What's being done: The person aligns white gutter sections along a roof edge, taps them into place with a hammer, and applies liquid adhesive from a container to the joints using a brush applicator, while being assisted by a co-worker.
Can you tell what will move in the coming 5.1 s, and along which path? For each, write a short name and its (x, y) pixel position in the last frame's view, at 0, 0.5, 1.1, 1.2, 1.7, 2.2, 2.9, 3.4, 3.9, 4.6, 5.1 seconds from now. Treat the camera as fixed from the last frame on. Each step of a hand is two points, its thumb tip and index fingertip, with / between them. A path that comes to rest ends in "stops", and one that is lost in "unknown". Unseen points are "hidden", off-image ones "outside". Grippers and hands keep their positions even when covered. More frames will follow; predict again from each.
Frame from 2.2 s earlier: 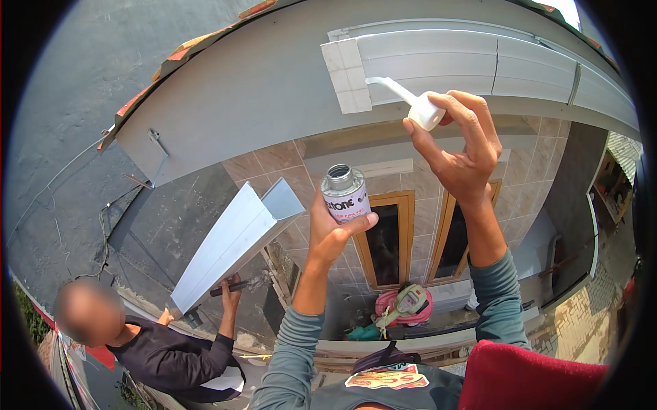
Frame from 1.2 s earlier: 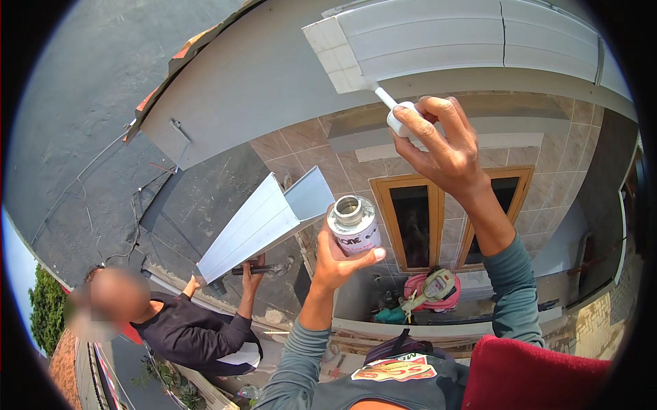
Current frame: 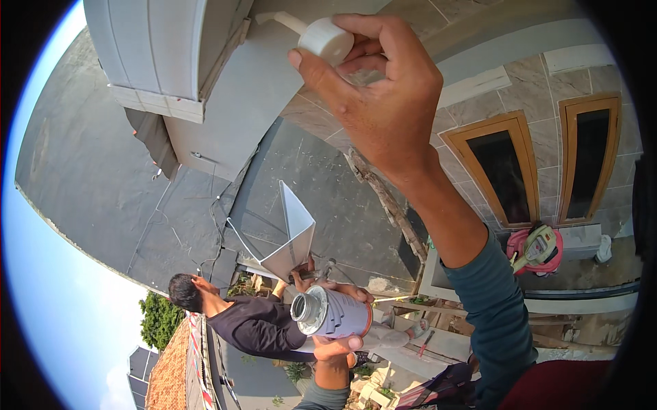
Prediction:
metal adhesive can with pink label: (334, 314) (333, 310) (326, 282) (325, 280) (337, 288) (330, 285) (333, 284) (325, 286) (340, 284) (346, 297) (342, 297)
white cap with brush applicator: (321, 39) (291, 30) (298, 249) (283, 261) (314, 285) (287, 270) (281, 256) (260, 224) (221, 236) (211, 236) (249, 274)
left hand: (356, 340)/(327, 283) (359, 337)/(333, 279) (355, 295)/(316, 260) (354, 292)/(313, 259) (363, 301)/(325, 262) (351, 307)/(322, 261) (353, 305)/(321, 263) (340, 310)/(317, 263) (354, 307)/(334, 261) (357, 318)/(339, 275) (357, 315)/(331, 277)
right hand: (307, 61)/(335, 27) (283, 44)/(302, 17) (319, 265)/(281, 225) (306, 275)/(263, 242) (332, 290)/(298, 280) (302, 283)/(278, 265) (279, 271)/(278, 234) (260, 240)/(258, 204) (246, 249)/(211, 237) (236, 239)/(204, 246) (270, 278)/(231, 272)

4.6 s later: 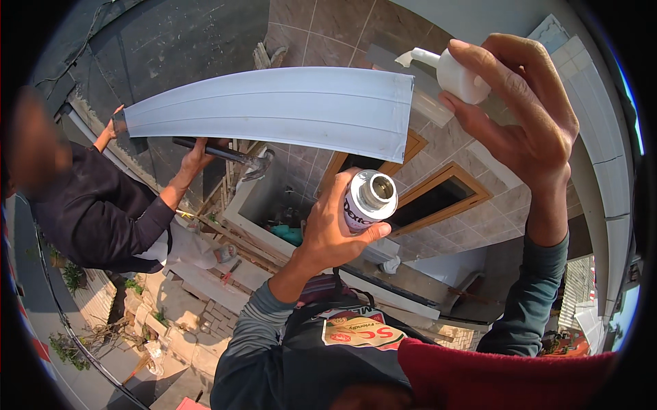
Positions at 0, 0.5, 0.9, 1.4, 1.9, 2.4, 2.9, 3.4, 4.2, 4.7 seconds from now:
metal adhesive can with pink label: (368, 202) (360, 201) (353, 202) (336, 209) (342, 218) (333, 232) (330, 245) (312, 256) (309, 256) (305, 260)
white cap with brush applicator: (457, 74) (426, 142) (419, 101) (410, 185) (378, 229) (403, 206) (412, 216) (388, 221) (389, 215) (401, 223)
left hand: (389, 228)/(362, 176) (380, 225)/(351, 174) (377, 229)/(346, 172) (361, 234)/(332, 179) (357, 237)/(340, 185) (358, 254)/(327, 203) (355, 268)/(325, 223) (340, 271)/(305, 231) (337, 270)/(300, 231) (335, 274)/(299, 233)
right hand: (450, 102)/(441, 63) (432, 162)/(415, 121) (427, 122)/(413, 87) (422, 204)/(402, 179) (386, 246)/(368, 218) (404, 230)/(401, 180) (410, 236)/(413, 195) (386, 235)/(387, 209) (386, 230)/(387, 206) (395, 234)/(405, 208)

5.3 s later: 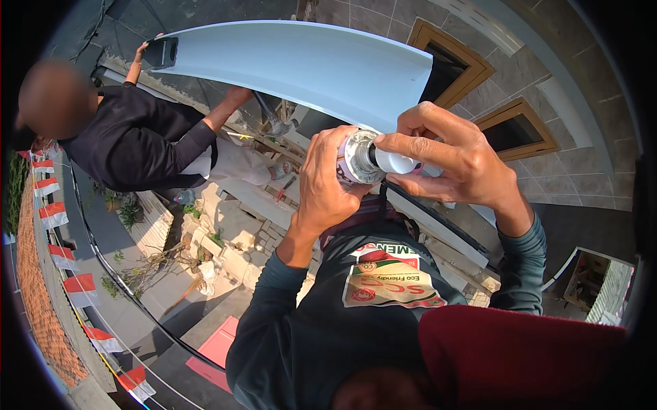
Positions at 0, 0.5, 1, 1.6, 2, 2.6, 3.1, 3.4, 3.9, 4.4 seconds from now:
metal adhesive can with pink label: (358, 158) (358, 152) (359, 129) (356, 139) (351, 144) (347, 147) (339, 147) (339, 147) (333, 143) (324, 137)
white cap with brush applicator: (395, 157) (421, 115) (460, 73) (456, 90) (456, 86) (461, 98) (455, 88) (467, 87) (486, 90) (459, 88)
left hand: (372, 176)/(353, 126) (381, 182)/(352, 116) (392, 165)/(353, 91) (389, 164)/(348, 107) (383, 169)/(344, 115) (378, 172)/(339, 117) (372, 171)/(335, 116) (371, 171)/(334, 115) (368, 165)/(329, 111) (365, 162)/(323, 108)
right hand: (401, 179)/(388, 142) (424, 152)/(415, 93) (465, 108)/(463, 47) (461, 103)/(459, 75) (455, 99)/(458, 69) (461, 113)/(462, 80) (454, 102)/(457, 69) (465, 102)/(470, 66) (478, 103)/(489, 72) (461, 91)/(469, 74)

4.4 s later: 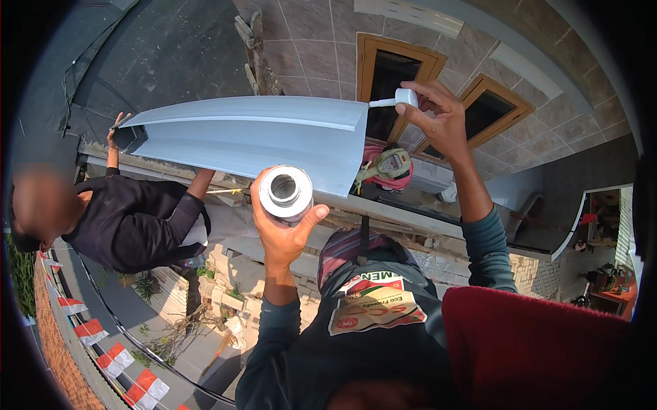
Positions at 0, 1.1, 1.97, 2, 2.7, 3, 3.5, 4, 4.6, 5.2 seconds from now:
metal adhesive can with pink label: (285, 195) (292, 192) (294, 180) (295, 179) (308, 170) (315, 166) (324, 173) (314, 168) (318, 162) (311, 169)
white cap with brush applicator: (402, 99) (383, 162) (413, 113) (416, 109) (397, 110) (405, 137) (355, 135) (371, 118) (409, 92) (407, 87)
left hand: (328, 206)/(277, 168) (334, 204)/(281, 164) (336, 193)/(280, 152) (336, 192)/(281, 151) (343, 184)/(294, 142) (348, 184)/(302, 140) (351, 195)/(305, 141) (349, 192)/(299, 134) (350, 183)/(306, 135) (344, 187)/(302, 142)
right hand: (404, 101)/(407, 81) (387, 171)/(378, 153) (413, 119)/(420, 103) (411, 118)/(418, 100) (402, 125)/(397, 104) (408, 156)/(404, 115) (367, 157)/(339, 117) (393, 149)/(363, 88) (418, 107)/(405, 72) (408, 103)/(400, 72)

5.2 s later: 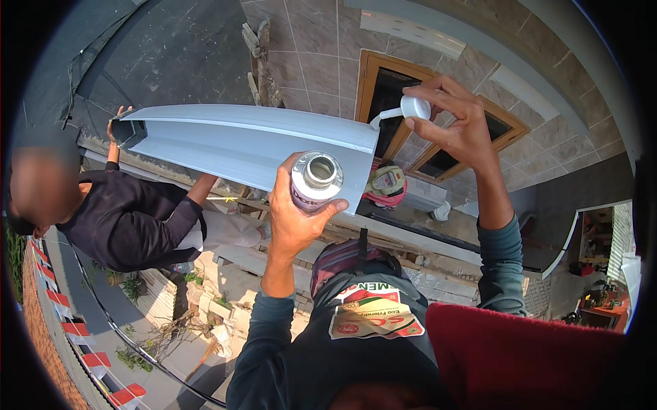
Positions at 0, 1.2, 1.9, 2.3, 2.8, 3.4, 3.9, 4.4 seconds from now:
metal adhesive can with pink label: (315, 181) (285, 192) (284, 188) (282, 188) (280, 184) (330, 197) (449, 205) (610, 121)
white cap with brush applicator: (412, 109) (385, 182) (373, 187) (380, 180) (356, 234) (373, 198) (477, 182) hidden
left hand: (347, 201)/(309, 155) (321, 202)/(273, 169) (320, 196)/(274, 165) (318, 197)/(273, 166) (317, 194)/(272, 164) (364, 218)/(318, 162) (468, 246)/(465, 166) (623, 200)/(609, 86)
right hand: (412, 124)/(407, 94) (389, 199)/(377, 171) (377, 203)/(366, 176) (390, 195)/(372, 173) (375, 245)/(348, 238) (394, 208)/(353, 184) (485, 203)/(468, 169) unknown

